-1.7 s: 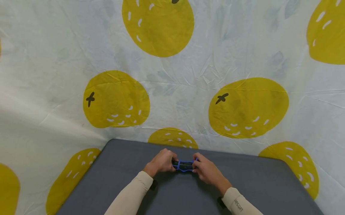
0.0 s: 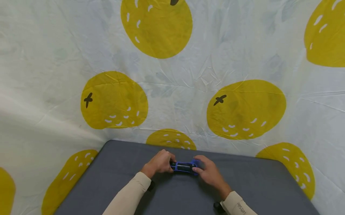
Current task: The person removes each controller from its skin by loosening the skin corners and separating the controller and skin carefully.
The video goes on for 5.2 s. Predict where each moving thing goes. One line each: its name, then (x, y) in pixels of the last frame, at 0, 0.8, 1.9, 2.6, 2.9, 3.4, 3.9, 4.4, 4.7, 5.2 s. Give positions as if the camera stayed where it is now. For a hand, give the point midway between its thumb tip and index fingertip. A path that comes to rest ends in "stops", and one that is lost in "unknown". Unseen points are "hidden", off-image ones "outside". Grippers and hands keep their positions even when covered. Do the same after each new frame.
left hand: (179, 168) (179, 170) (183, 164) (184, 168) (182, 165) (176, 164) (183, 170) (180, 169) (173, 169) (168, 167)
right hand: (196, 165) (191, 172) stops

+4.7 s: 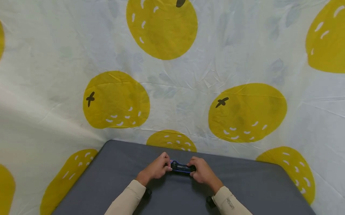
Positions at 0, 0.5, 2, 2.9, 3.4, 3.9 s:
game controller with blue silicone skin: (182, 168) (181, 168) (185, 167) (188, 165) (191, 167) (192, 167)
left hand: (173, 170) (168, 168) (182, 167) (184, 168) (186, 171) (187, 170)
right hand: (191, 171) (191, 171) (197, 170) (201, 170) (205, 171) (204, 171)

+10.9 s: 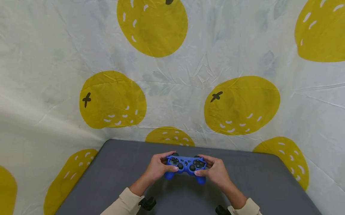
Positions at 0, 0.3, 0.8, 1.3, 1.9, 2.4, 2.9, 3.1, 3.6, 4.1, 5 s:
game controller with blue silicone skin: (186, 164) (186, 166) (184, 167) (184, 169) (183, 169) (183, 169) (183, 171) (183, 171) (182, 171) (179, 171) (174, 170)
left hand: (181, 161) (181, 163) (180, 164) (179, 165) (179, 166) (178, 166) (178, 168) (178, 168) (177, 169) (174, 168) (169, 167)
right hand: (200, 165) (199, 167) (198, 168) (197, 170) (197, 170) (196, 171) (196, 172) (195, 173) (194, 173) (192, 172) (186, 171)

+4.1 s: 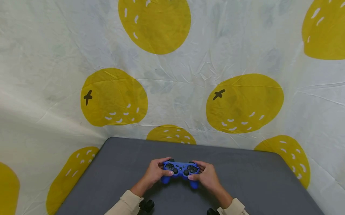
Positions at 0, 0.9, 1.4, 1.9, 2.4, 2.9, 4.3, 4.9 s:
game controller with blue silicone skin: (181, 169) (175, 168) stops
right hand: (193, 171) (188, 169) (187, 169) (188, 170) (188, 169) (188, 169) (186, 172) (181, 168)

